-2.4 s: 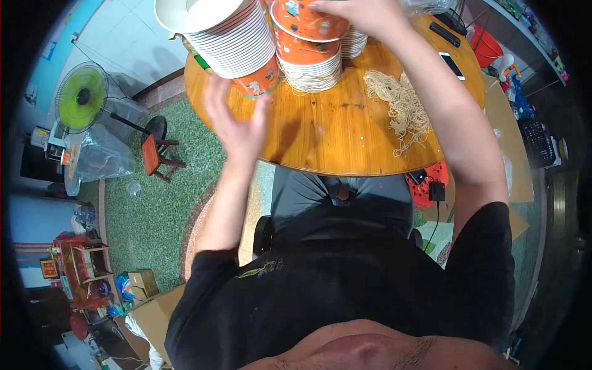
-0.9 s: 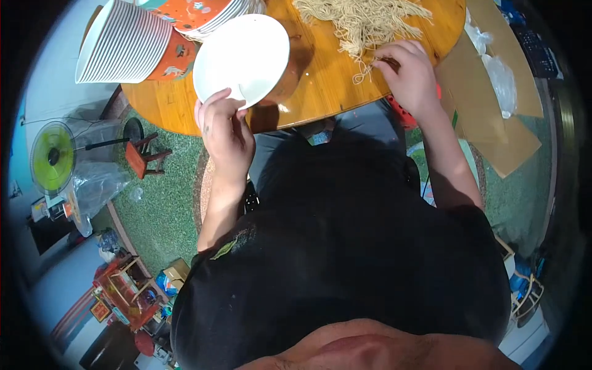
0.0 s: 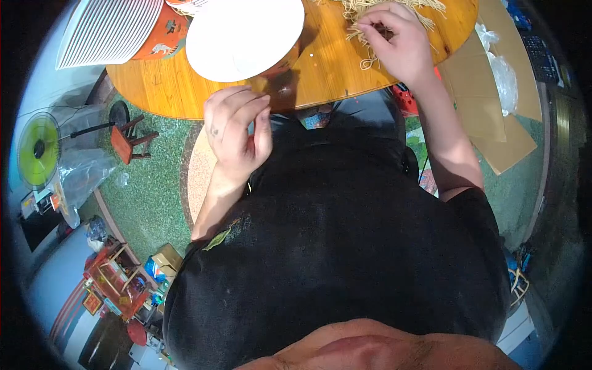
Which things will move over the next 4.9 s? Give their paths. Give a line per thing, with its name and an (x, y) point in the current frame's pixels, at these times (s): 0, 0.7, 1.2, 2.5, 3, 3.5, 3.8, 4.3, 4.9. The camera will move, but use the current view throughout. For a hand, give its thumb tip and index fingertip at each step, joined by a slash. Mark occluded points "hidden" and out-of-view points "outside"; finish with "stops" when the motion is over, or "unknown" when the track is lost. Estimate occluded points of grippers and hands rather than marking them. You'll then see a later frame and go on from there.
orange paper bowl with white inside: (245, 33) (245, 33) (245, 33) (245, 33) (245, 33) (245, 33) (248, 37) (254, 46) (249, 43)
piece of beige string: (356, 31) (339, 52) (345, 58) (272, 86) (335, 60) (325, 73) (326, 97) (295, 67) (298, 67)
left hand: (265, 106)/(267, 99) (334, 83)/(325, 57) (328, 74)/(333, 62) (180, 183)/(176, 168) (282, 131)/(273, 128) (272, 124)/(256, 121) (216, 80)/(218, 57) (271, 83)/(261, 70) (292, 79)/(282, 57)
right hand: (370, 24)/(371, 26) (351, 55)/(345, 50) (335, 72)/(333, 42) (373, 14)/(373, 11) (278, 141)/(271, 115) (294, 121)/(296, 118) (326, 75)/(326, 73) (304, 74)/(305, 71) (309, 71)/(310, 70)

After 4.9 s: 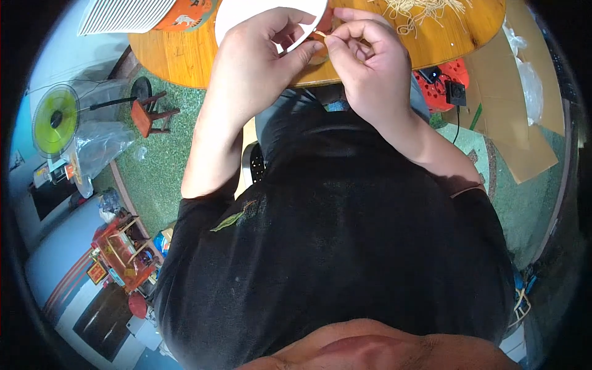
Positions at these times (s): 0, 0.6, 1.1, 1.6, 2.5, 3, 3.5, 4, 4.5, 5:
orange paper bowl with white inside: (273, 13) (277, 14) (274, 9) (266, 14) (265, 21) (258, 18) (273, 28) (271, 29) (269, 34) (272, 28)
piece of beige string: (321, 34) (328, 35) (329, 38) (315, 48) (327, 44) (314, 43) (322, 40) (315, 41) (319, 48) (320, 50)
left hand: (314, 47)/(305, 26) (324, 51)/(314, 24) (316, 35)/(318, 28) (298, 38)/(295, 36) (304, 51)/(312, 40) (315, 50)/(309, 49) (313, 52)/(311, 49) (311, 48)/(309, 47) (314, 63)/(310, 47) (312, 56)/(312, 48)
right hand: (332, 39)/(333, 39) (339, 45)/(347, 43) (337, 37)/(340, 33) (328, 61)/(333, 57) (349, 40)/(345, 32) (318, 35)/(323, 28) (331, 63)/(334, 56) (320, 55)/(323, 50) (332, 50)/(321, 53) (326, 59)/(321, 53)

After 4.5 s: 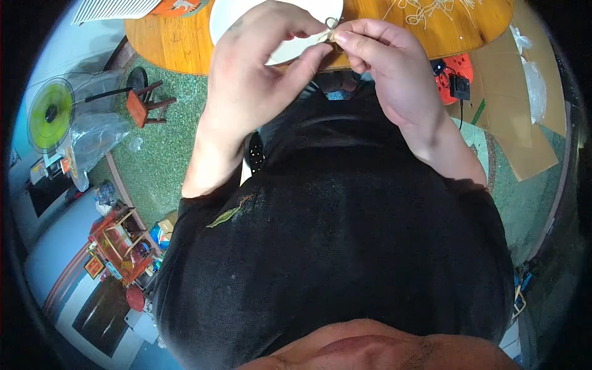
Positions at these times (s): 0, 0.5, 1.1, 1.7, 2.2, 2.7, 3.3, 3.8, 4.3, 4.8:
left hand: (325, 44)/(322, 27) (322, 38)/(323, 29) (304, 51)/(306, 46) (322, 40)/(319, 25) (326, 30)/(325, 28) (324, 33)/(328, 25) (339, 44)/(336, 23) (338, 45)/(335, 29) (340, 58)/(342, 38) (337, 40)/(342, 21)
right hand: (343, 33)/(331, 36) (337, 41)/(332, 35) (350, 18)/(359, 16) (330, 20)/(337, 16) (334, 57)/(329, 52) (343, 37)/(336, 38) stops

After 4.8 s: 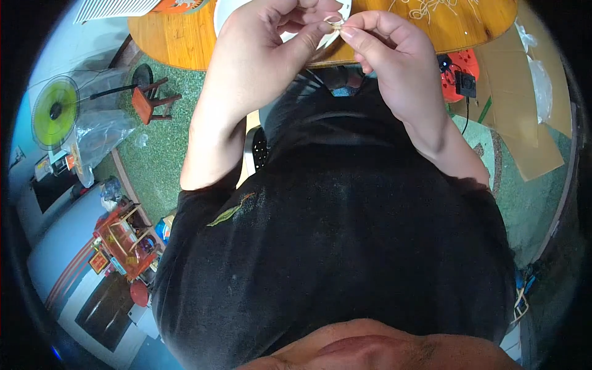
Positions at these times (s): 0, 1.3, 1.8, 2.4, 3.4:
piece of beige string: (335, 23) (340, 20) (342, 17) (336, 22) (352, 14)
left hand: (335, 33)/(339, 13) (337, 29)/(341, 28) (337, 26)/(339, 22) (335, 11)/(333, 5) (341, 16)/(350, 10)
right hand: (346, 32)/(339, 32) (345, 28)/(336, 27) (351, 22)/(336, 24) (359, 28)/(367, 26) (361, 18)/(367, 11)

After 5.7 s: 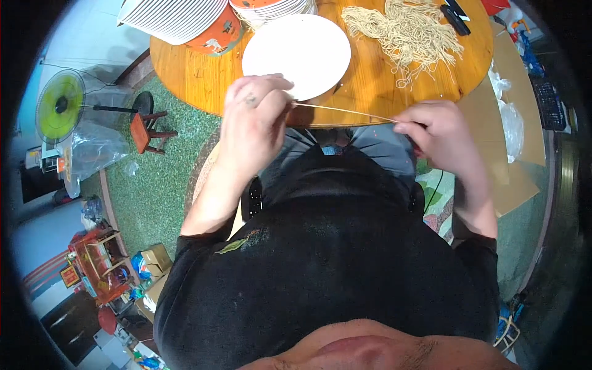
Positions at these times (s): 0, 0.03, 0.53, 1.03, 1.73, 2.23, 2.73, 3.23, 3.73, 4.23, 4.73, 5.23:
orange paper bowl with white inside: (297, 56) (296, 57) (268, 57) (258, 70) (261, 69) (261, 69) (272, 66) (278, 70) (278, 72) (280, 73) (305, 80) (296, 85)
piece of beige string: (344, 111) (343, 110) (329, 102) (372, 58) (332, 86) (314, 85) (335, 73) (328, 86) (325, 90) (324, 92) (336, 98) (330, 91)
left hand: (288, 103)/(290, 99) (279, 103)/(282, 99) (239, 101)/(234, 89) (234, 115)/(248, 103) (314, 110)/(314, 101) (308, 103)/(306, 94) (303, 102)/(297, 84) (309, 103)/(310, 88) (311, 103)/(312, 88) (317, 102)/(309, 87) (343, 104)/(339, 88) (310, 90)/(314, 73)
right hand: (397, 128)/(398, 124) (405, 129)/(407, 124) (420, 124)/(400, 126) (402, 53)/(391, 39) (353, 88)/(372, 66) (334, 90)/(332, 86) (345, 85)/(348, 82) (331, 97)/(338, 95) (330, 98)/(336, 96) (335, 96)/(339, 95) (343, 99)/(348, 99) (339, 99)/(344, 98)

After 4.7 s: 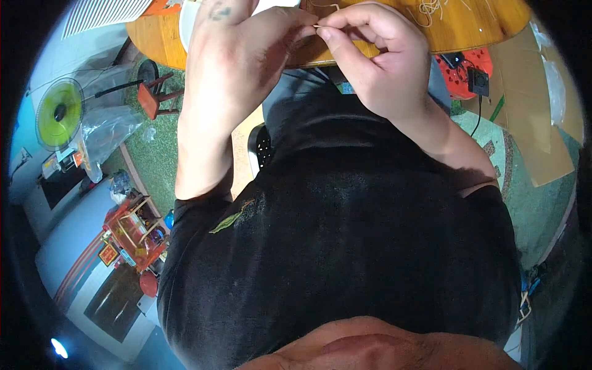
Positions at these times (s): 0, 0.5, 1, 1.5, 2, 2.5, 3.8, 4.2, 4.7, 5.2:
orange paper bowl with white inside: (239, 11) (249, 21) (244, 20) (243, 16) (230, 18) (233, 24) (246, 27) (237, 22) (247, 22) (262, 21)
piece of beige string: (316, 25) (310, 18) (300, 21) (298, 20) (311, 20) (302, 8) (294, 9) (298, 24) (300, 18) (304, 24)
left hand: (328, 33)/(311, 8) (277, 22)/outside (283, 20)/(289, 9) (285, 28)/(289, 22) (291, 16)/(283, 12) (279, 18)/(279, 18) (299, 13)/outside (304, 24)/(296, 12) (292, 22)/(292, 23) (293, 15)/(289, 26)
right hand: (332, 25)/(340, 25) (327, 26)/(335, 25) (315, 26)/(324, 22) (311, 26)/(320, 20) outside (309, 8)/outside (302, 10)/outside (309, 15)/outside (322, 10)/(341, 9) (328, 39)/(338, 22)

